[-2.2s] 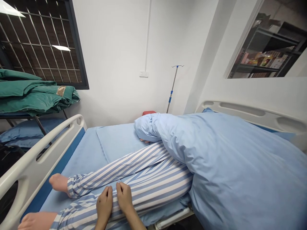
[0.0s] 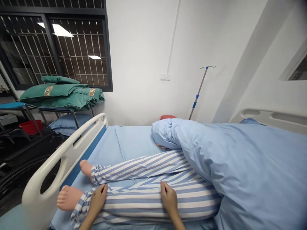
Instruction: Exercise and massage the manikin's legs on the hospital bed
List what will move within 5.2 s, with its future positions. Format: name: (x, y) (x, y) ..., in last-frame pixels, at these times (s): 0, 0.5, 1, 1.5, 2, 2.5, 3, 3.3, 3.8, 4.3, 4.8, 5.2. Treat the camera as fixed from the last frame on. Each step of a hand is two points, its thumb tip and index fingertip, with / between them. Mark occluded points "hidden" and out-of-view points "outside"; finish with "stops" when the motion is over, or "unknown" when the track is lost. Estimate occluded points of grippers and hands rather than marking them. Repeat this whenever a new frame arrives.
left hand: (108, 185)/(108, 192) (105, 193)/(108, 189) (103, 189)/(105, 187) (108, 183)/(110, 187) (116, 181)/(117, 187) (125, 179)/(125, 187) (137, 177)/(137, 186) (146, 181)/(145, 189) (154, 183)/(154, 191) (152, 184)/(150, 193) (123, 183)/(121, 190) (111, 185)/(110, 191)
right hand: (161, 183)/(161, 192) (135, 182)/(135, 193) (105, 184)/(103, 193) (109, 179)/(107, 188) (119, 179)/(117, 188) (129, 178)/(128, 188) (143, 178)/(141, 187) (150, 179)/(147, 187) (163, 175)/(160, 183) (159, 180)/(157, 187) (158, 181)/(157, 187) (156, 182)/(156, 189)

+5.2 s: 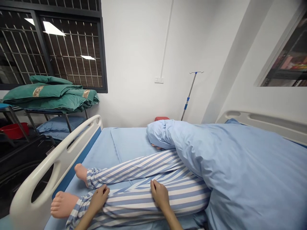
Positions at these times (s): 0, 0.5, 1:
left hand: (107, 188)/(106, 194) (104, 178)/(108, 163) (102, 178)/(106, 169)
right hand: (153, 181)/(153, 188) (152, 181)/(153, 188) (148, 179)/(148, 184)

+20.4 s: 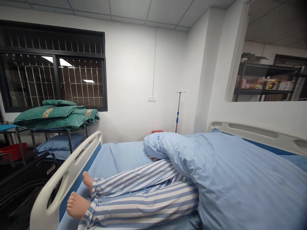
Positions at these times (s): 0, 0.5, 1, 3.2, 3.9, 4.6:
manikin leg in striped pajamas: (133, 178) (133, 178) (133, 178) (144, 152) (139, 159) (144, 151)

